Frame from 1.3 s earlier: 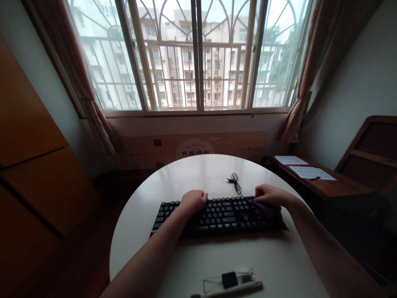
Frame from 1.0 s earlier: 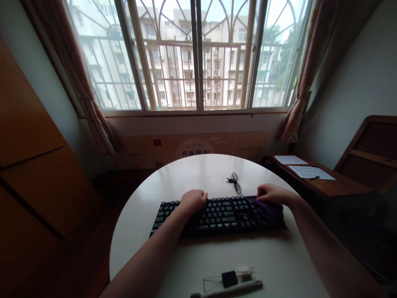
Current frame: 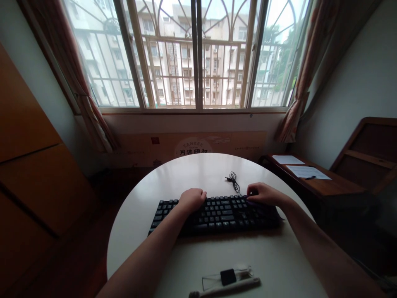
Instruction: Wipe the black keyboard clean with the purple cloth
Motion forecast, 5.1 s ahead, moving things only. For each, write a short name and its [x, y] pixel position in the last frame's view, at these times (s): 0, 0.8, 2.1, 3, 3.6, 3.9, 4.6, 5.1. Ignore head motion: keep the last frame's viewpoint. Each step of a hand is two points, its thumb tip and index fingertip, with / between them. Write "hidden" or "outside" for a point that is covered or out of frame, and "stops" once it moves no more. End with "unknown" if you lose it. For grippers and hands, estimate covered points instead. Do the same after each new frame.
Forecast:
purple cloth: [262, 208] [257, 209] [264, 208] [269, 210] [269, 210] [270, 210] [273, 211] [276, 212]
right hand: [248, 199]/[249, 198] [246, 199]/[246, 197] [255, 201]/[254, 199] [258, 200]/[257, 199] [261, 200]/[258, 199] [260, 200]/[260, 199] [265, 202]/[261, 197] [267, 204]/[262, 198]

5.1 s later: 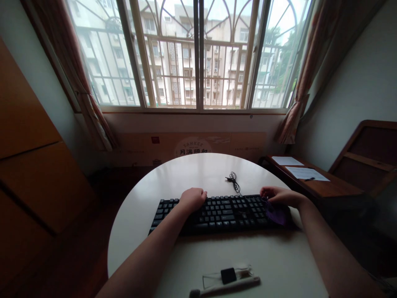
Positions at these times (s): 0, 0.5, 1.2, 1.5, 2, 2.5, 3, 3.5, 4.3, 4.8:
purple cloth: [276, 213] [273, 209] [259, 206] [261, 206] [261, 208] [267, 208] [267, 209] [260, 208] [261, 207] [264, 208]
right hand: [267, 204]/[263, 198] [263, 198]/[262, 197] [249, 195]/[250, 195] [252, 194]/[251, 191] [250, 199]/[249, 200] [258, 199]/[260, 200] [256, 198]/[258, 200] [248, 200]/[245, 200] [249, 199]/[249, 199] [255, 202]/[252, 201]

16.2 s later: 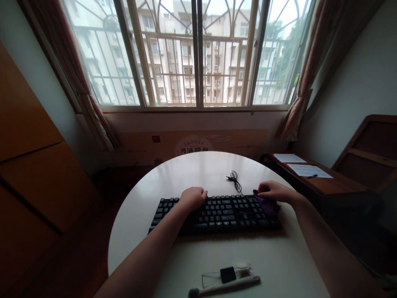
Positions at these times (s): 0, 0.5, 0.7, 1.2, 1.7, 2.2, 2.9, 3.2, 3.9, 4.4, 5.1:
purple cloth: [268, 204] [261, 204] [262, 203] [263, 203] [266, 201] [253, 204] [228, 208] [193, 209] [195, 182] [181, 185] [152, 213]
black keyboard: [216, 214] [216, 214] [216, 214] [215, 214] [221, 213] [224, 213] [224, 213] [224, 214] [221, 213] [221, 213] [225, 211]
left hand: [207, 191]/[203, 198] [207, 191]/[203, 197] [208, 191]/[203, 198] [179, 195]/[170, 199] [182, 197]/[170, 206] [183, 189]/[174, 199] unknown
right hand: [258, 195]/[259, 195] [250, 195]/[249, 194] [250, 196]/[249, 195] [251, 195]/[251, 197] [255, 193]/[256, 195] [244, 193]/[244, 193] [218, 201]/[218, 200] [184, 205]/[183, 202] [191, 178]/[192, 176] [219, 183]/[215, 176] [253, 186]/[252, 186]

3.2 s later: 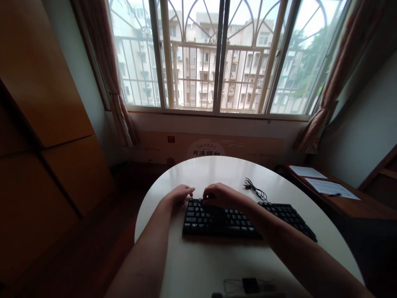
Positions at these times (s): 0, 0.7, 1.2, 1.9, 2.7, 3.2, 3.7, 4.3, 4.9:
purple cloth: [214, 210] [217, 184] [204, 185] [177, 207] [175, 214] [179, 208] stops
black keyboard: [243, 219] [245, 218] [245, 218] [241, 217] [243, 217] [239, 208] stops
left hand: [197, 189]/[193, 197] [209, 177]/[210, 183] [199, 172]/[202, 174] [188, 193]/[189, 197] [194, 208]/[183, 210] [200, 194]/[191, 200] unknown
right hand: [206, 205]/[204, 202] [214, 179]/[215, 177] [243, 188]/[238, 180] [272, 195]/[271, 195] [275, 196]/[276, 201] [275, 190]/[275, 193] [273, 193]/[273, 196] [269, 193]/[268, 194] [271, 193]/[268, 194]

